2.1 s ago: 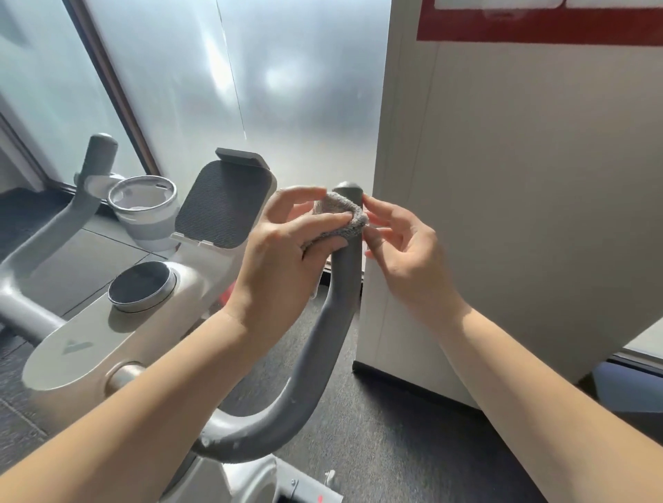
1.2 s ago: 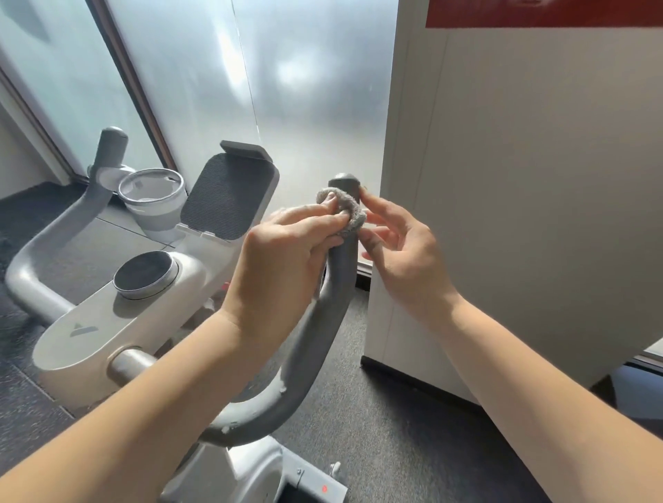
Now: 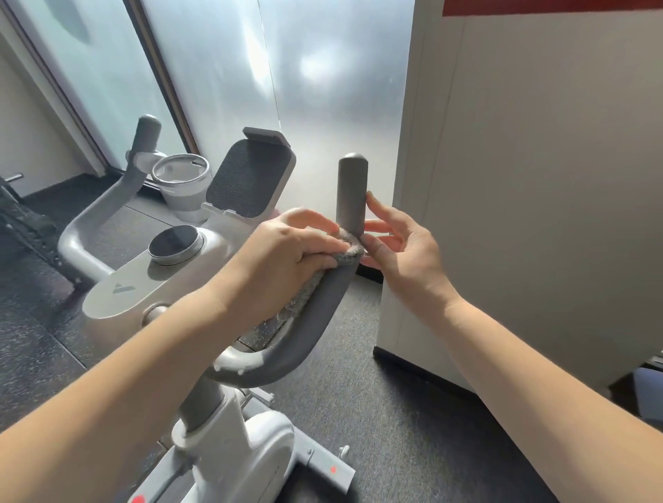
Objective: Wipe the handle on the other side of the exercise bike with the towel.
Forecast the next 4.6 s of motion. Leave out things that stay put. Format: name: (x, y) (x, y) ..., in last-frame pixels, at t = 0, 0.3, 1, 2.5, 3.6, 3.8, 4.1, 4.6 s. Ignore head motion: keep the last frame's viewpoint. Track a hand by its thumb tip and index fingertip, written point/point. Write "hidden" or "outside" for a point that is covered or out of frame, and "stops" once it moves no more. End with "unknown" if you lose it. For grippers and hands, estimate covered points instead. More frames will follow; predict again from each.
small gray towel: (337, 259) (291, 322) (311, 293) (141, 328) (202, 335) (199, 327) (228, 343) (251, 344)
left hand: (331, 255)/(347, 244) (300, 313)/(315, 310) (307, 293)/(326, 287) (146, 317)/(166, 325) (209, 317)/(217, 327) (199, 329)/(201, 329) (237, 346)/(237, 343) (289, 338)/(273, 329)
right hand: (361, 233)/(366, 194) (356, 255)/(364, 205) (355, 262)/(358, 219) (291, 317)/(332, 287) (297, 316)/(332, 285) (299, 315)/(333, 285) (300, 316)/(336, 284) (328, 294)/(337, 290)

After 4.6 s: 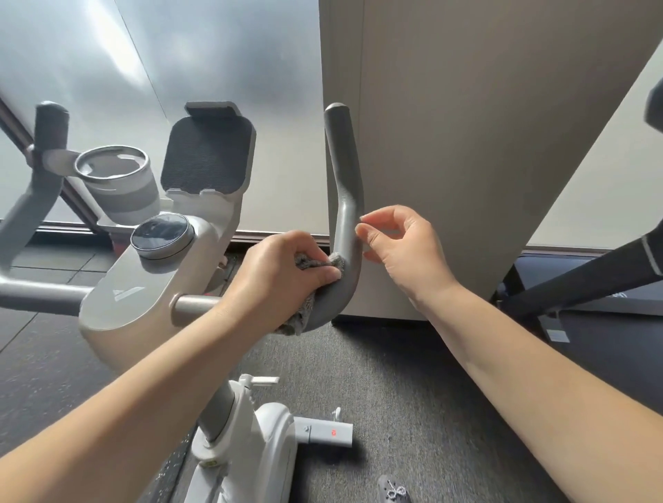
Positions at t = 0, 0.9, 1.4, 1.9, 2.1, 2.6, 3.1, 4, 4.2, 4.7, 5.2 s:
small gray towel: (309, 286) (328, 209) (318, 137) (338, 132) (367, 132) (408, 130) (372, 165) (368, 152) (378, 211) (375, 239) (361, 305)
left hand: (341, 270)/(326, 265) (344, 181)/(333, 182) (330, 102)/(323, 100) (324, 88)/(334, 95) (345, 93)/(366, 85) (339, 121)/(349, 98) (357, 175)/(340, 128) (355, 183)/(341, 128) (350, 193)/(339, 134) (336, 261)/(340, 241) (273, 319)/(286, 295)
right hand: (357, 225)/(361, 222) (351, 170)/(362, 157) (351, 170)/(361, 155) (368, 129)/(361, 122) (375, 115)/(362, 105) (401, 123)/(412, 98) (364, 151)/(376, 141) (357, 119)/(368, 120) (367, 179)/(378, 181) (364, 206)/(380, 206) (366, 256)/(372, 263)

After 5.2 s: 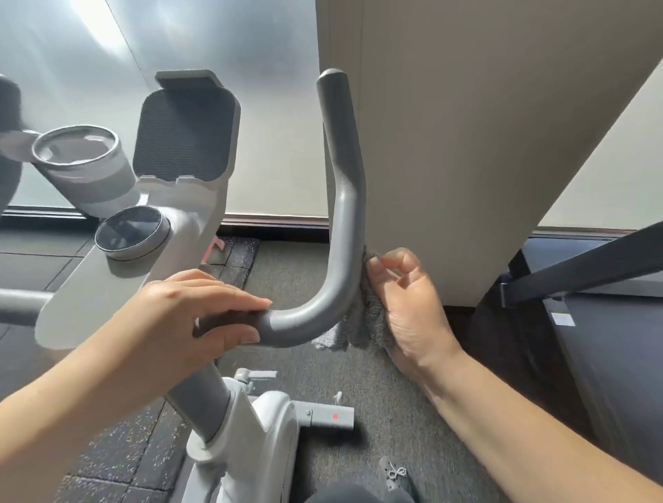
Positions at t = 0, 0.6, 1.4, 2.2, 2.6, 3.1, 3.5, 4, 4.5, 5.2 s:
small gray towel: (363, 314) (348, 344) (355, 296) (209, 404) (128, 404) (301, 387) (241, 340) (357, 315) (371, 375) (484, 485)
left hand: (258, 339)/(275, 306) (245, 353)/(264, 308) (243, 351)/(264, 305) (200, 346)/(211, 306) (154, 335)/(170, 297) (156, 338)/(172, 300) (147, 339)/(171, 302) (155, 342)/(170, 302) (164, 342)/(174, 304) (329, 488)/(320, 433)
right hand: (369, 258)/(376, 266) (361, 281)/(366, 292) (343, 261)/(343, 267) (230, 356)/(240, 370) (149, 350)/(157, 358) (323, 339)/(329, 354) (241, 357)/(240, 355) (354, 317)/(350, 311) (368, 331)/(375, 331) (437, 453)/(465, 408)

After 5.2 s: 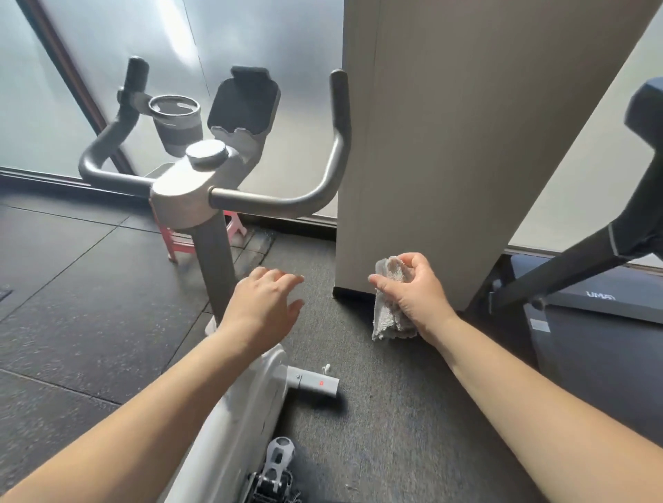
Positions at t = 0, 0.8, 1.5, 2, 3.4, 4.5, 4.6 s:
small gray towel: (392, 304) (447, 427) outside outside hidden hidden hidden
left hand: (301, 299)/(301, 274) (317, 451)/(313, 392) outside outside unknown
right hand: (365, 277)/(389, 264) (440, 395)/(438, 377) outside outside unknown

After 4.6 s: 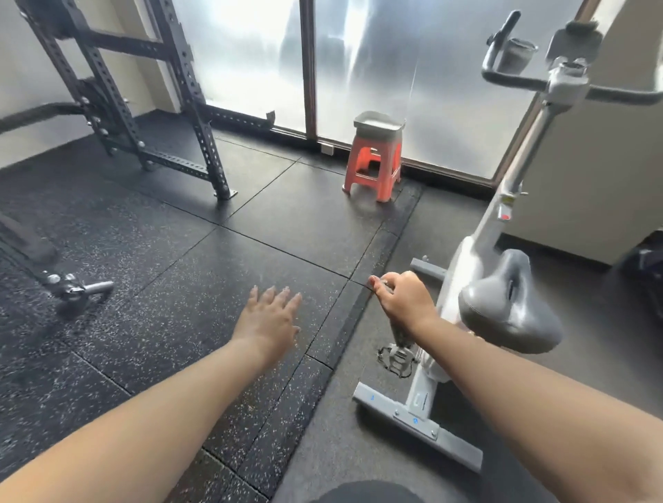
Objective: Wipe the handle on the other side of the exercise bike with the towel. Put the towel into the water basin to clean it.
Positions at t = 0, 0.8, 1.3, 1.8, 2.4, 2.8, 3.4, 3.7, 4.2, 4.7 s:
small gray towel: (399, 329) (379, 216) (359, 171) (354, 139) (374, 104) (367, 85) (368, 67) (378, 66) (382, 71) (381, 89)
left hand: (297, 319)/(299, 286) (299, 186)/(299, 175) (300, 145)/(302, 136) (313, 120)/(316, 114) (339, 88)/(341, 82) (338, 77)/(342, 73) (367, 64)/(368, 64) (376, 63)/(376, 64) (379, 68)/(384, 61) (378, 89)/(382, 85)
right hand: (372, 279)/(379, 293) (364, 182)/(366, 191) (352, 144)/(353, 153) (353, 116)/(354, 124) (372, 86)/(373, 93) (363, 78)/(368, 77) (371, 63)/(372, 61) (379, 63)/(383, 61) (386, 72)/(386, 67) (384, 89)/(386, 86)

